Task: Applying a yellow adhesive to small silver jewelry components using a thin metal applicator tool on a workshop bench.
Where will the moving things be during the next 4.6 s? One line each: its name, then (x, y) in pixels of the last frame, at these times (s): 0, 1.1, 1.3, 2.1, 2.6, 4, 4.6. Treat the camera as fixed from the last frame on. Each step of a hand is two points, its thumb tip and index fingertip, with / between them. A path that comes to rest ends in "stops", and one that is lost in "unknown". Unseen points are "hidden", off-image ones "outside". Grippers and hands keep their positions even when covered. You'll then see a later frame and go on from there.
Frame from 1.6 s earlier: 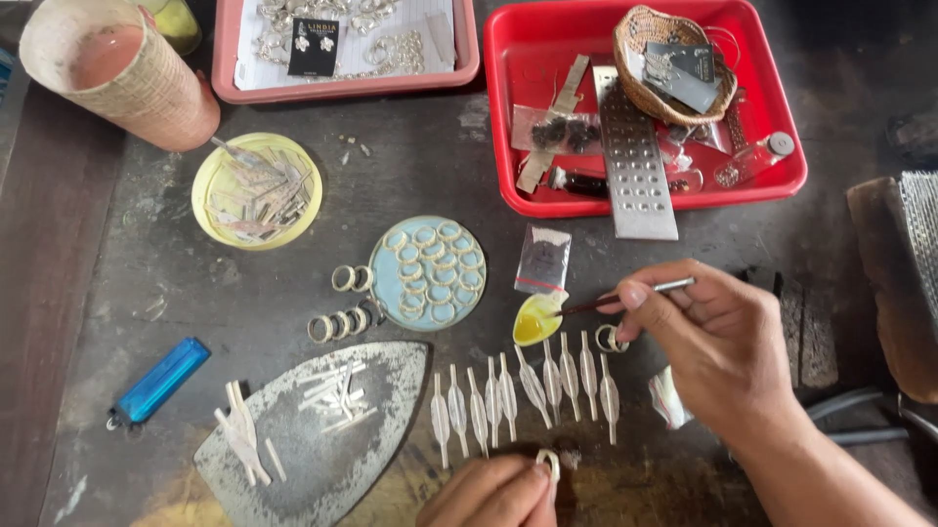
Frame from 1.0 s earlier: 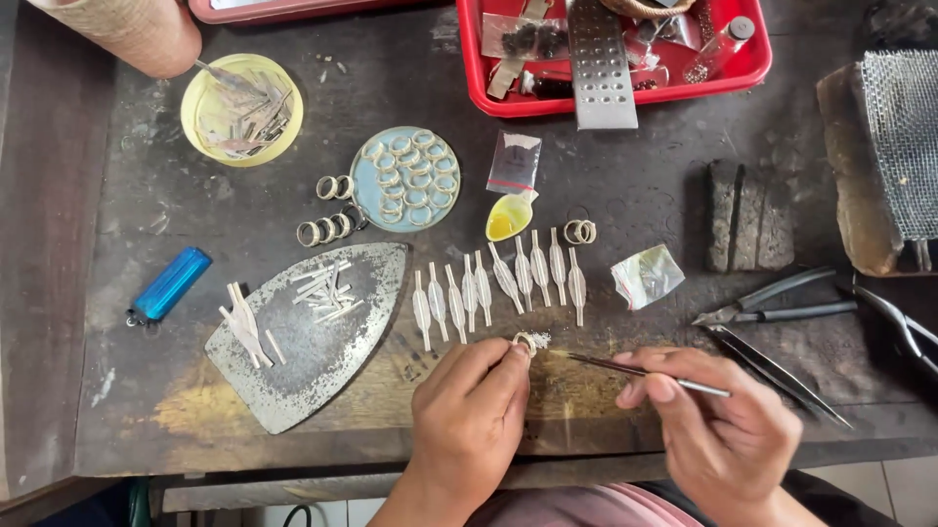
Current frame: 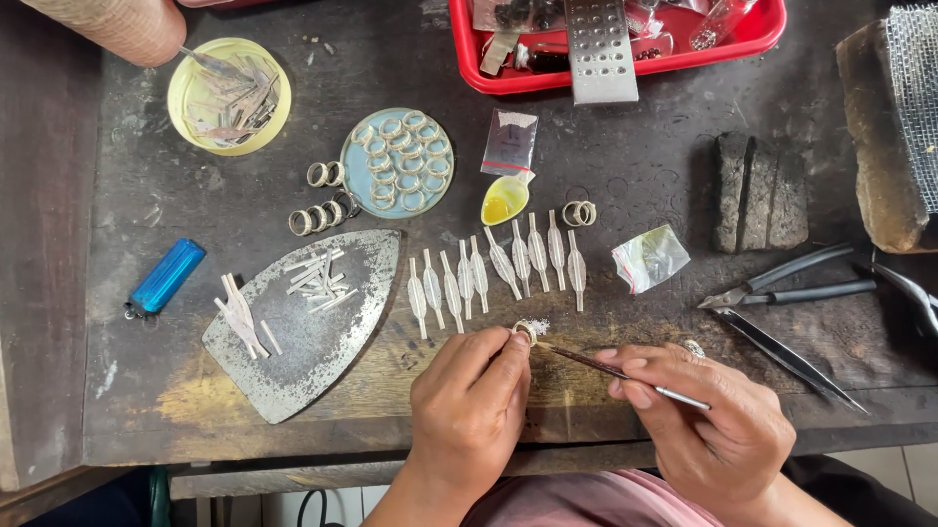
thin brush applicator with brown and silver handle: (623, 375) (621, 322) (622, 323) (632, 343) stops
silver ring: (523, 335) (529, 339) (529, 340) (535, 360) stops
left hand: (523, 347)/(526, 342) (531, 348)/(523, 349) (532, 349)/(524, 350) (536, 363)/(534, 370) stops
right hand: (629, 380)/(630, 372) (632, 321)/(622, 311) (632, 322)/(622, 312) (660, 344)/(642, 336) (659, 346)/(643, 334) stops

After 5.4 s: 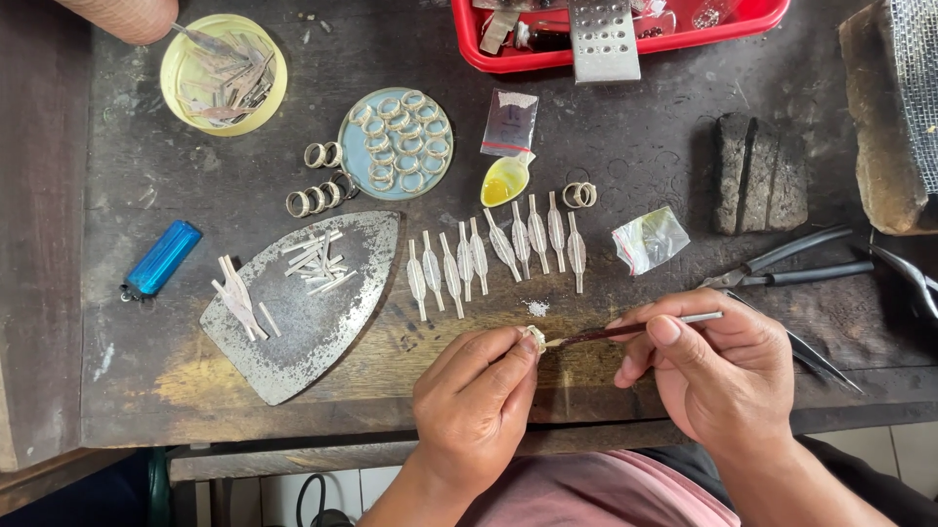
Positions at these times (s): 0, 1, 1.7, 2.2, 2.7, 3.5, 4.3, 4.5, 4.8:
right hand: (658, 325)/(641, 322) (662, 327)/(648, 324) (658, 328)/(644, 324) (660, 325)/(649, 324) (663, 323)/(648, 323) (660, 326)/(649, 327) (662, 327)/(650, 326) (662, 325)/(649, 325) (676, 320)/(663, 324)

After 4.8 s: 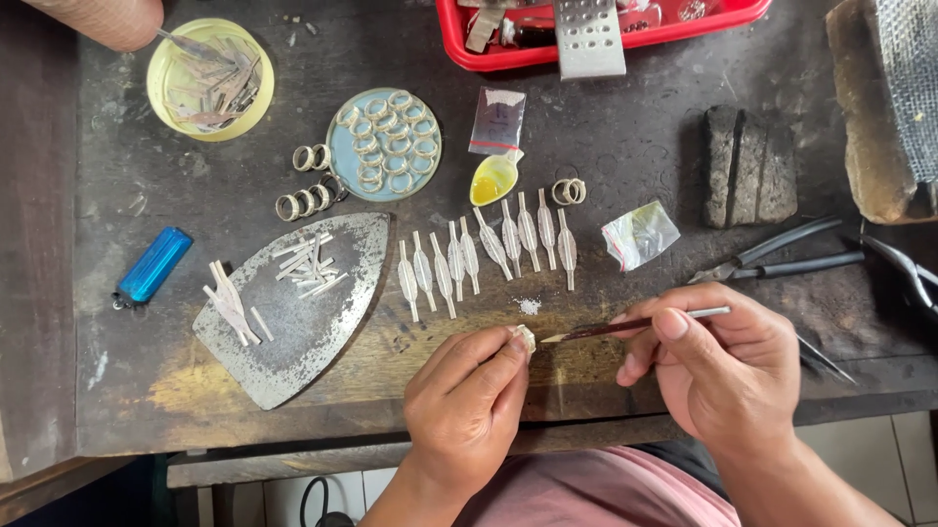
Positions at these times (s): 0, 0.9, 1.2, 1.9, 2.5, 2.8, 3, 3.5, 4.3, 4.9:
thin brush applicator with brown and silver handle: (633, 325) (608, 295) (631, 300) (616, 322) (619, 323) (619, 321) (620, 323) (626, 321) (633, 291) (625, 320)
silver ring: (523, 340) (506, 326) (510, 327) stops
left hand: (527, 342)/(523, 347) (510, 333)/(500, 338) (514, 334)/(508, 342) stops
right hand: (664, 316)/(653, 319) (619, 297)/(615, 287) (648, 300)/(637, 296) (636, 325)/(623, 311) (642, 326)/(627, 312) (643, 325)/(628, 312) (642, 326)/(628, 313) (654, 321)/(638, 312) (644, 293)/(634, 284) (653, 312)/(639, 311)

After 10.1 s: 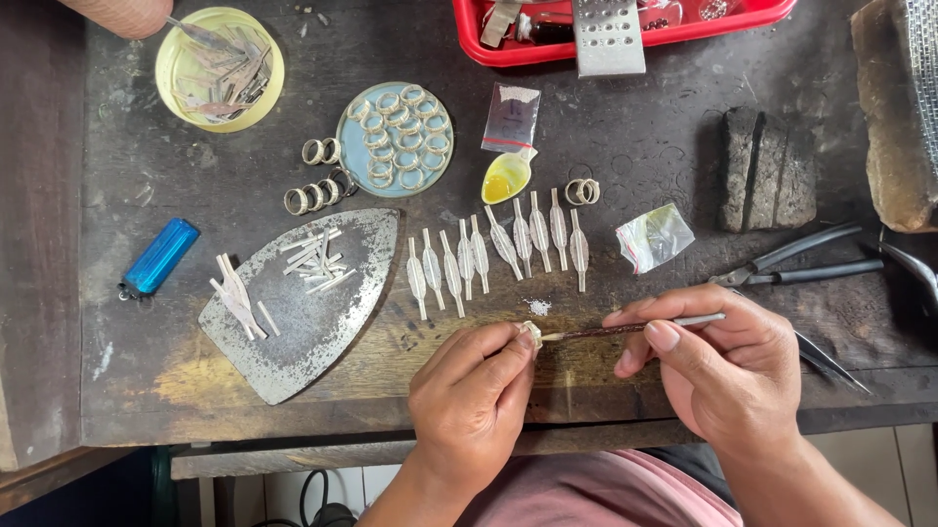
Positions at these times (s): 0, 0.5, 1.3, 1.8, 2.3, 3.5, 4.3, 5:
thin brush applicator with brown and silver handle: (632, 328) (632, 328) (639, 338) (614, 340) (615, 342) (615, 343) (643, 340) (646, 333)
silver ring: (531, 335) (530, 335) (523, 359) (522, 358) (522, 359) (522, 359) (526, 348) (526, 347)
left hand: (530, 338)/(528, 346) (530, 338)/(529, 347) (512, 358)/(520, 356) (506, 358)/(518, 360) (505, 358)/(518, 360) (508, 357)/(518, 358) (523, 350)/(520, 352) (535, 354)/(527, 357)
right hand: (656, 331)/(644, 316) (656, 330)/(643, 317) (674, 326)/(655, 322) (651, 334)/(634, 325) (651, 335)/(633, 326) (650, 338)/(632, 329) (677, 337)/(660, 328) (676, 334)/(663, 329)

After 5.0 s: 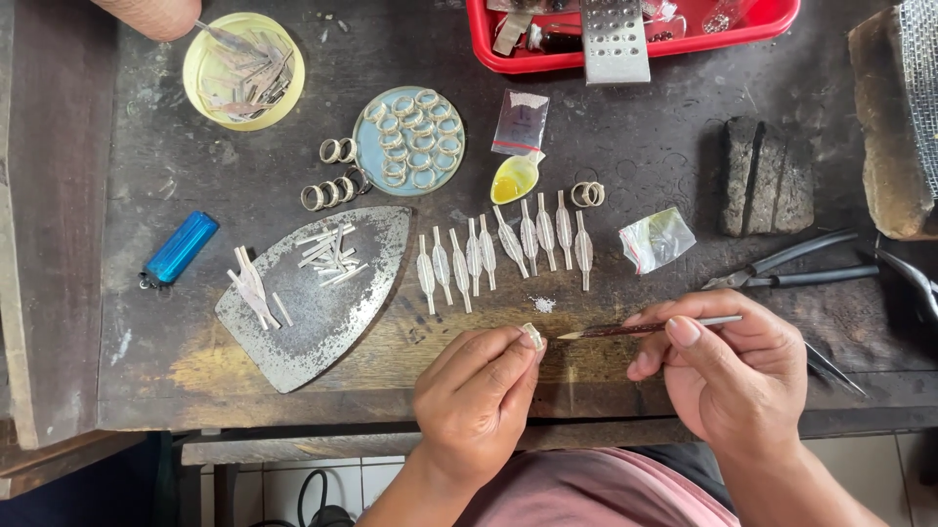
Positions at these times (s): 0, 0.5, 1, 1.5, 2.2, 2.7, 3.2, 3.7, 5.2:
thin brush applicator with brown and silver handle: (648, 328) (647, 330) (646, 342) (633, 343) (633, 344) (643, 341) (636, 338) stops
left hand: (541, 344)/(533, 346) (533, 341)/(532, 343) (519, 334)/(533, 333) (521, 331)/(532, 331) (520, 330)/(533, 328) (529, 334)/(535, 335) stops
right hand: (676, 329)/(664, 324) (676, 329)/(663, 325) (666, 344)/(660, 337) (648, 342)/(641, 341) (647, 348)/(643, 343) (665, 347)/(659, 338) (659, 345)/(650, 329) stops

